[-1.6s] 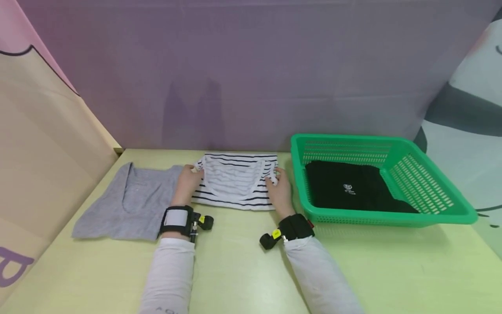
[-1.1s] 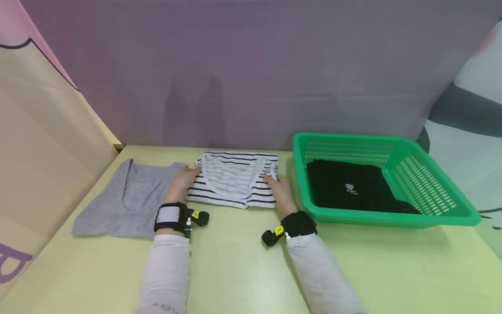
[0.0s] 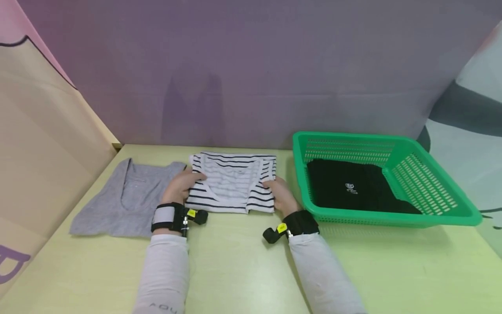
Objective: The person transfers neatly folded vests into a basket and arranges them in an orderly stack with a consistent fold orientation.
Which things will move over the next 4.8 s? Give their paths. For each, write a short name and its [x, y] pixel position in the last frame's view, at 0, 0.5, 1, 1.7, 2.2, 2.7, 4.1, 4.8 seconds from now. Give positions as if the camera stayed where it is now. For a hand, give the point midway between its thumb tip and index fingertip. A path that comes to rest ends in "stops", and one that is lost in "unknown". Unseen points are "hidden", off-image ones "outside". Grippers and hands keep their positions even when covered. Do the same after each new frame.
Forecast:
black and white striped vest: [232, 183] [231, 183] [228, 180] [223, 177] [215, 176] [210, 171] [247, 157] [253, 160]
left hand: [202, 172] [200, 172] [195, 166] [190, 161] [181, 158] [175, 154] [205, 137] [209, 136]
right hand: [263, 179] [265, 176] [266, 174] [266, 172] [261, 169] [260, 158] [303, 136] [306, 138]

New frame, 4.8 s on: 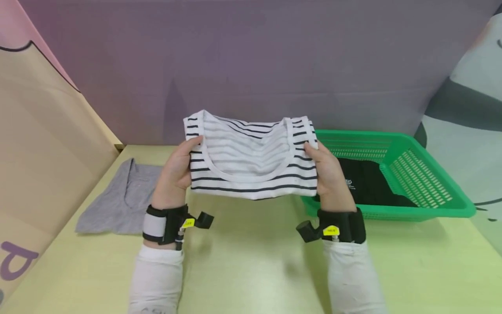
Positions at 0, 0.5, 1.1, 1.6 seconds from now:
black and white striped vest: [253, 158] [261, 163] [275, 169] [284, 172]
left hand: [209, 135] [217, 140] [229, 143] [237, 147]
right hand: [303, 136] [312, 144] [324, 151] [332, 155]

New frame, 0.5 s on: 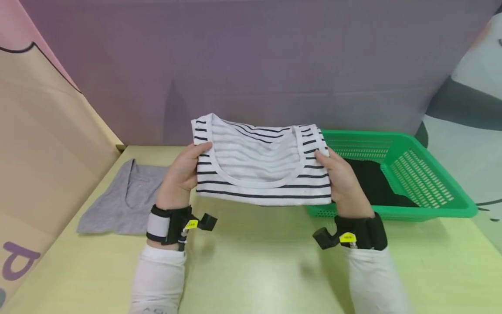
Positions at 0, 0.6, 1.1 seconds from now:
black and white striped vest: [261, 163] [275, 169] [285, 172]
left hand: [217, 140] [229, 144] [238, 148]
right hand: [313, 144] [325, 151] [332, 155]

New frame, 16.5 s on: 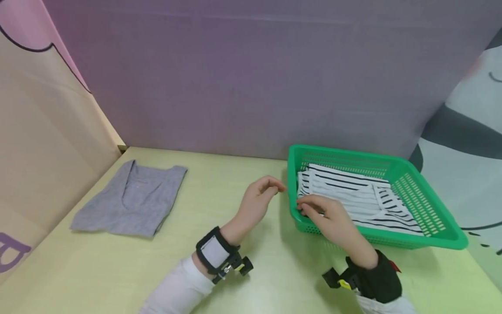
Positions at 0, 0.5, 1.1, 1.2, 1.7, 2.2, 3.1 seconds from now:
left hand: [282, 187] [265, 177] [238, 165] [233, 164] [199, 155] [170, 152] [158, 162]
right hand: [300, 204] [295, 199] [274, 196] [268, 196] [242, 197] [228, 200] [205, 194]

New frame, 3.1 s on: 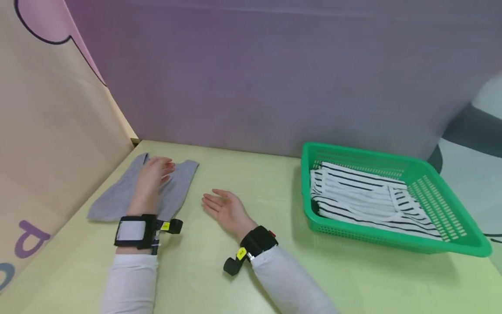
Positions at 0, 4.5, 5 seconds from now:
gray vest: [135, 192] [156, 194] [164, 197]
left hand: [171, 157] [134, 184] unknown
right hand: [217, 190] [173, 193] [174, 197]

